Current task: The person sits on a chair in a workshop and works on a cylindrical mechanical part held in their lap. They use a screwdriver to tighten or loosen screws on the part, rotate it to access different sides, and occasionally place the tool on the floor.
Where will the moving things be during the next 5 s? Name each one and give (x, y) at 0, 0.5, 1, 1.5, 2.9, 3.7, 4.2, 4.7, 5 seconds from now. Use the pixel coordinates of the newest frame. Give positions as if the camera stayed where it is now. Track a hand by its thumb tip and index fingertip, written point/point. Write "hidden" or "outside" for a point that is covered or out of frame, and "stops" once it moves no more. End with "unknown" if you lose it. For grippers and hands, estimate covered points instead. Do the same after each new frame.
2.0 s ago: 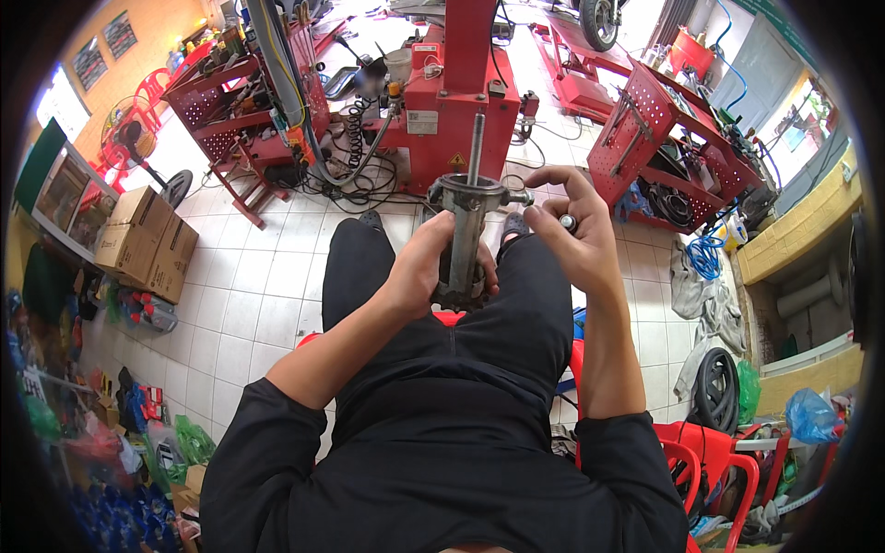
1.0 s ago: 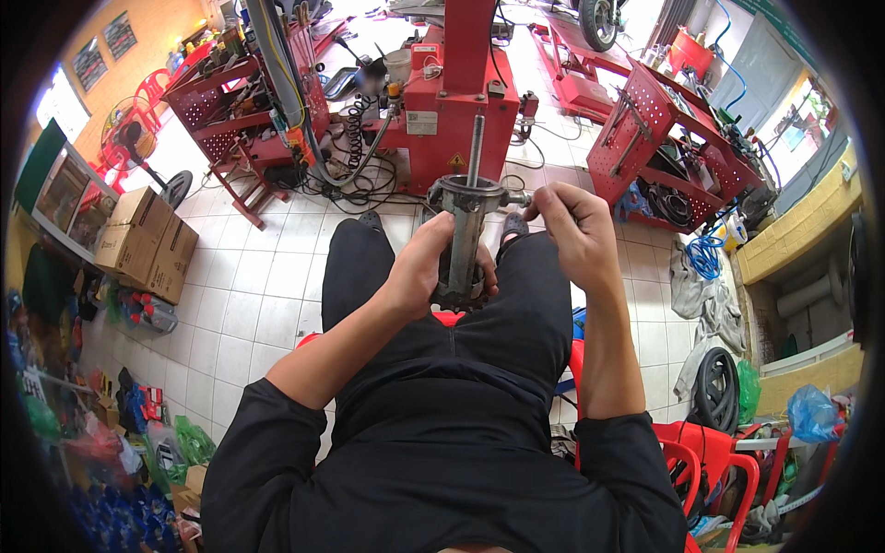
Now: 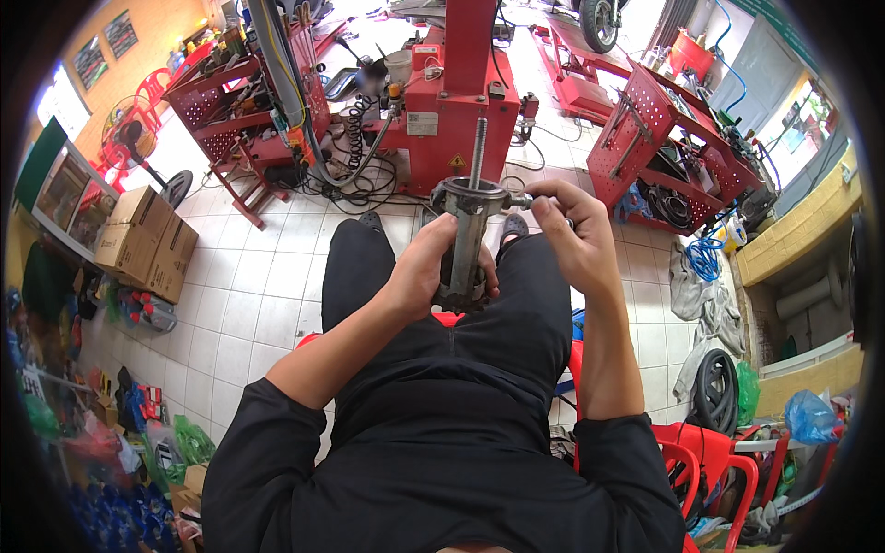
left hand: (453, 213)/(472, 238) (452, 213)/(474, 238) (451, 212)/(477, 237) (449, 211)/(481, 235) (458, 209)/(488, 235) (444, 213)/(486, 244) (447, 211)/(484, 251) (441, 210)/(488, 229) (438, 209)/(487, 227)

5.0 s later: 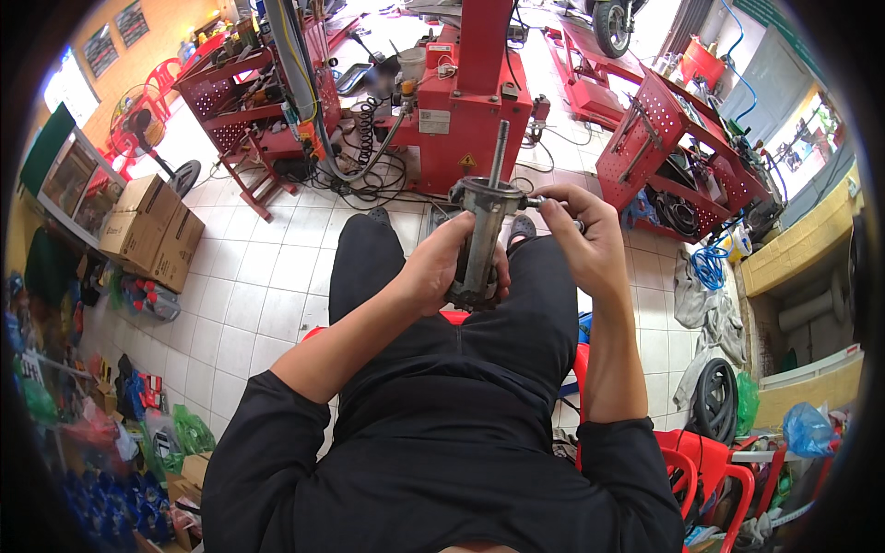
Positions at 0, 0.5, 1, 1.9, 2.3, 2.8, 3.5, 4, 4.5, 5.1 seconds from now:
cylindrical metal housing with stud and gear: (481, 241) (481, 241) (476, 228) (474, 256) (472, 260) stops
silver hex bolt: (578, 225) (575, 224) (571, 192) (489, 227) (484, 236) (484, 241) stops
left hand: (453, 206)/(501, 226) (455, 209)/(500, 227) (476, 208)/(483, 216) (484, 241)/(468, 255) (485, 251)/(469, 262) (483, 252)/(467, 265) (481, 260)/(463, 270) stops
right hand: (538, 213)/(535, 197) (541, 202)/(534, 204) (560, 201)/(552, 178) (500, 232)/(496, 216) (495, 240)/(488, 224) (492, 241)/(496, 226) (492, 240)/(501, 233) (495, 243)/(498, 234) (498, 241)/(503, 229) (496, 248)/(501, 234)

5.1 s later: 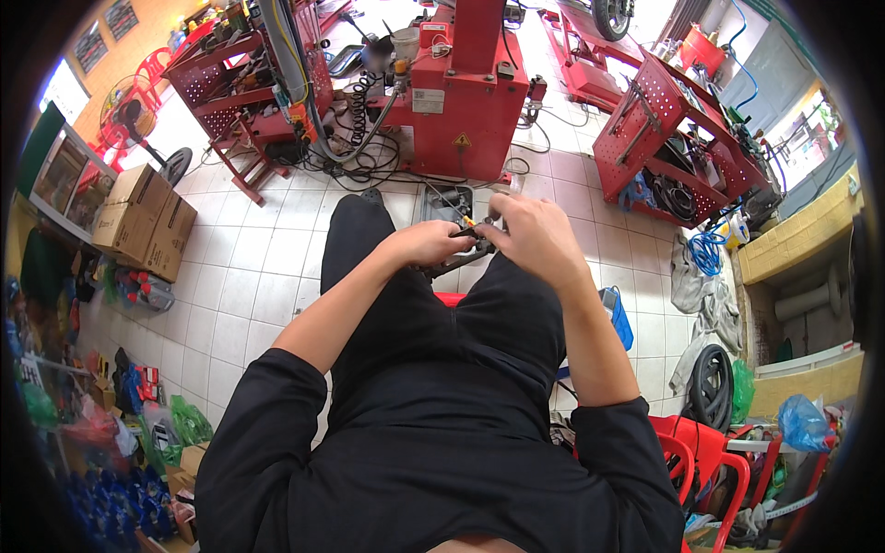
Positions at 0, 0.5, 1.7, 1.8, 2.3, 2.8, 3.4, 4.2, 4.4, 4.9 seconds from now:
right hand: (493, 228)/(498, 213) (488, 228)/(502, 215) (488, 229)/(502, 222) (486, 226)/(504, 221) (482, 227)/(503, 221) (486, 226)/(503, 217) (481, 224)/(501, 219) (485, 222)/(507, 225) (483, 223)/(505, 226) (477, 219)/(501, 224)

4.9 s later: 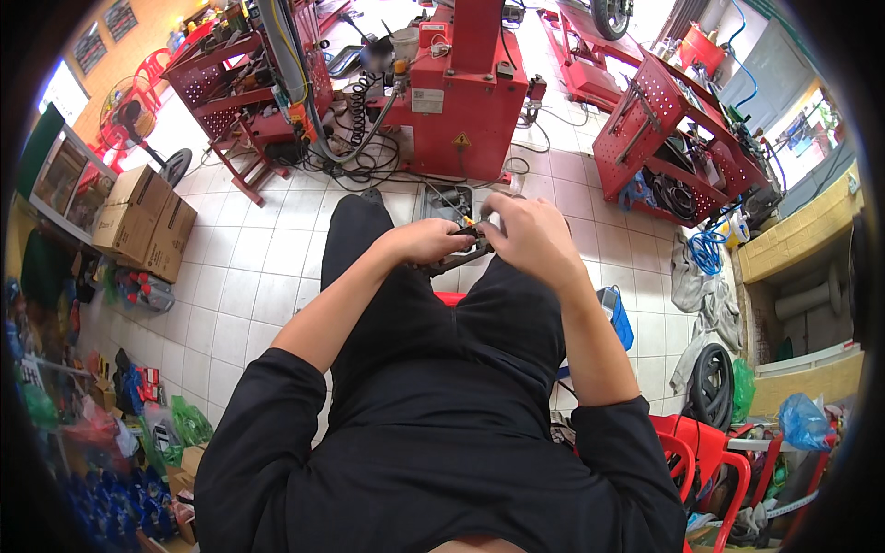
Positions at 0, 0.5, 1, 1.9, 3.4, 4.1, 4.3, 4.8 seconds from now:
cylindrical metal housing with stud and gear: (466, 245) (458, 213) (464, 221) (470, 230) (457, 232) stops
silver hex bolt: hidden (448, 166) (481, 183) (486, 184) (459, 184) stops
left hand: (476, 240)/(455, 252) (462, 188)/(469, 205) (455, 194)/(470, 211) (469, 220)/(471, 227) (456, 188)/(457, 164) (450, 184)/(454, 174) (452, 183)/(454, 176) (452, 188)/(454, 169)
right hand: (475, 219)/(499, 223) (514, 174)/(511, 188) (461, 211)/(467, 217) (473, 207)/(460, 213) (457, 222)/(445, 225) stops

